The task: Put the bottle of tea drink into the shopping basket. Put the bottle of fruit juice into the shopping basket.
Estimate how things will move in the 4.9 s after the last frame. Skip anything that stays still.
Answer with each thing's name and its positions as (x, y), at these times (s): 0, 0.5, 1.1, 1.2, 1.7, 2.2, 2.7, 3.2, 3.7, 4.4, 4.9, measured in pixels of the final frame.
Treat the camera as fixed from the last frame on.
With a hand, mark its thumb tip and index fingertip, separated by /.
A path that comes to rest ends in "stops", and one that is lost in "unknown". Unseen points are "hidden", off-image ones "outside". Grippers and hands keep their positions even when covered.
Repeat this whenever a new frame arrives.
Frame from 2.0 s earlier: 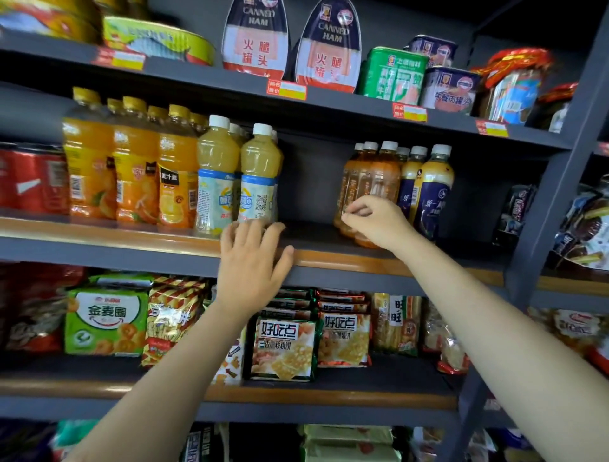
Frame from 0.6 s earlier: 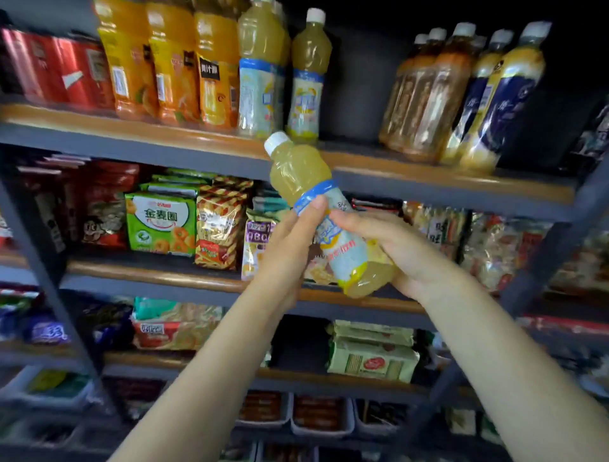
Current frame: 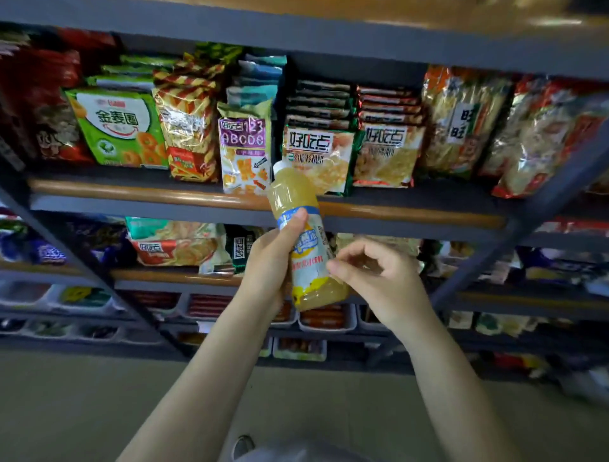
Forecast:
yellow juice bottle with white cap and blue label: (304, 240) (370, 261) (305, 349) (325, 428) outside outside outside hidden hidden hidden hidden
left hand: (307, 214)/(317, 232) (369, 241)/(370, 248) (309, 382)/(326, 344) outside/(348, 417) outside outside outside outside (363, 42)/(399, 13) outside outside
right hand: (327, 264)/(335, 268) (392, 276)/(388, 305) (346, 340)/(356, 357) (374, 417)/(384, 447) outside outside outside outside (455, 92)/(464, 92) outside outside

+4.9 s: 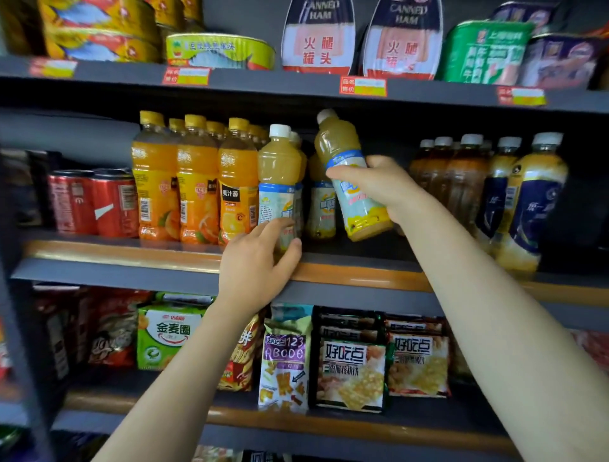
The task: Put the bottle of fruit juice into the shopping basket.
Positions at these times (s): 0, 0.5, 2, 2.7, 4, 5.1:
yellow juice bottle with white cap and blue label: (350, 177) (322, 233) (183, 392) (371, 388) (385, 422) (374, 438)
left hand: (297, 236)/(290, 221) (327, 272)/(326, 248) (220, 433)/(238, 406) (355, 407)/(355, 399) (344, 396)/(363, 385) (385, 443)/(367, 364)
right hand: (324, 175)/(335, 177) (304, 228)/(310, 227) (229, 362)/(245, 367) (371, 365)/(379, 380) (374, 410)/(379, 396) (402, 418)/(379, 386)

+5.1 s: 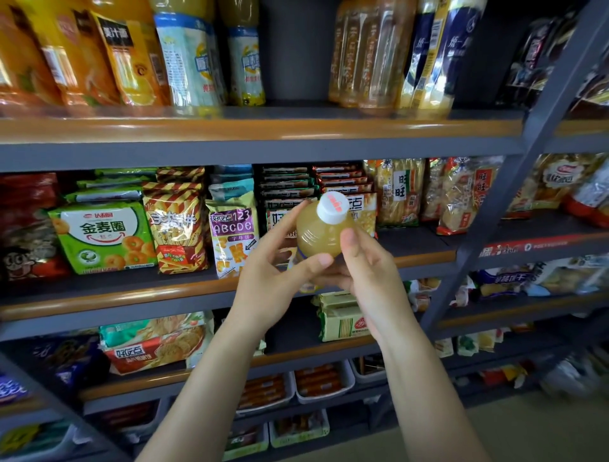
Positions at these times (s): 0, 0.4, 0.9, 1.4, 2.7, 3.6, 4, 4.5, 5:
yellow juice bottle with white cap and blue label: (321, 238) (303, 267) (314, 244) (313, 237) (408, 35) (329, 51) (324, 50) (321, 43) (321, 43)
left hand: (330, 254)/(310, 205) (272, 218)/(291, 219) (315, 251)/(306, 212) (311, 230)/(310, 217) (311, 84)/(289, 90) (302, 89)/(279, 123) (297, 91)/(276, 128) (247, 84)/(200, 32) (242, 91)/(192, 40)
right hand: (342, 230)/(322, 217) (291, 268)/(303, 218) (320, 227)/(306, 213) (345, 207)/(304, 215) (395, 47)/(427, 27) (329, 62)/(326, 57) (302, 76)/(301, 76) (272, 57)/(277, 47) (228, 57)/(246, 66)

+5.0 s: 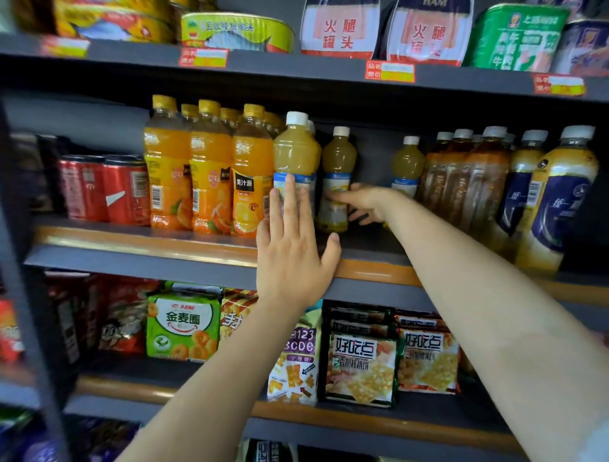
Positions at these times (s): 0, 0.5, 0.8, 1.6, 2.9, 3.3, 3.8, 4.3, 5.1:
yellow juice bottle with white cap and blue label: (336, 181) (366, 185) (383, 193) (269, 392) (207, 450) (183, 458) (200, 461) outside (201, 458)
left hand: (330, 232)/(297, 190) (330, 231)/(296, 189) (339, 239)/(319, 207) (241, 400)/(245, 409) (220, 435)/(247, 454) (182, 434)/(234, 438) outside/(228, 438) (194, 452)/(230, 428) outside/(237, 406)
right hand: (322, 193)/(335, 197) (348, 184)/(358, 189) (367, 182)/(368, 200) (273, 377)/(275, 360) (216, 424)/(216, 416) (205, 419)/(195, 429) (226, 417)/(223, 419) (198, 441)/(223, 422) outside/(242, 411)

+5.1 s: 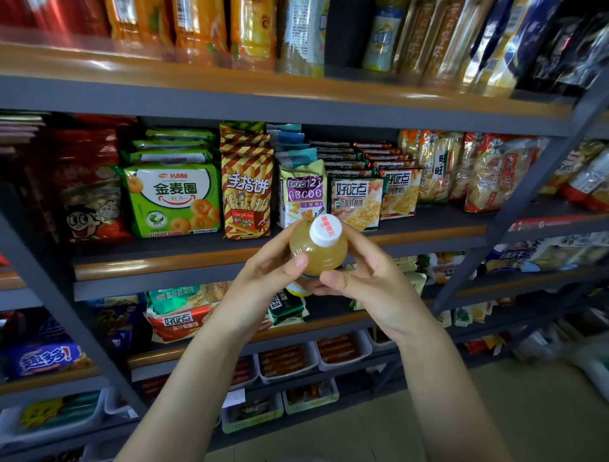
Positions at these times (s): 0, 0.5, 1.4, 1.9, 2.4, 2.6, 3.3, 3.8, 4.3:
yellow juice bottle with white cap and blue label: (316, 252) (339, 264) (314, 207) (298, 229) (301, 249) (299, 267) (398, 231) (444, 206) (549, 23)
left hand: (316, 252)/(320, 219) (348, 288)/(344, 253) (299, 224)/(299, 208) (286, 216)/(290, 224) (304, 243)/(313, 233) (290, 230)/(310, 220) (393, 221)/(407, 191) (472, 145)/(477, 147) outside
right hand: (322, 275)/(324, 222) (364, 217)/(342, 230) (330, 202)/(305, 202) (321, 224)/(307, 236) (319, 235)/(312, 226) (323, 230)/(309, 224) (411, 234)/(409, 203) (484, 174)/(480, 149) (541, 19)/outside

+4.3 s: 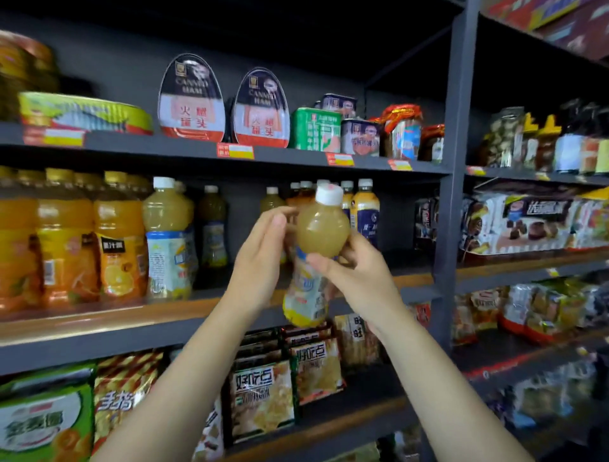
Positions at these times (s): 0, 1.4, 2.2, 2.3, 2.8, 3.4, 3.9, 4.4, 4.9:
yellow juice bottle with white cap and blue label: (315, 257) (279, 228) (283, 220) (283, 220) (283, 220) (283, 220) (283, 220) (283, 220) hidden
yellow juice bottle with white cap and blue label: (213, 228) (213, 228) (213, 228) (213, 228) (217, 230) (240, 228) (193, 328) outside outside
left hand: (280, 214)/(300, 215) (265, 271)/(251, 265) (202, 270)/(163, 227) (202, 270)/(163, 227) (201, 270)/(163, 228) (201, 273)/(165, 232) (163, 361)/(168, 345) outside outside
right hand: (308, 255)/(319, 232) (262, 241)/(259, 238) (206, 241)/(218, 232) (206, 237)/(217, 231) (202, 244)/(210, 235) (213, 236)/(221, 221) (176, 315)/(173, 312) (105, 449)/(127, 428) outside

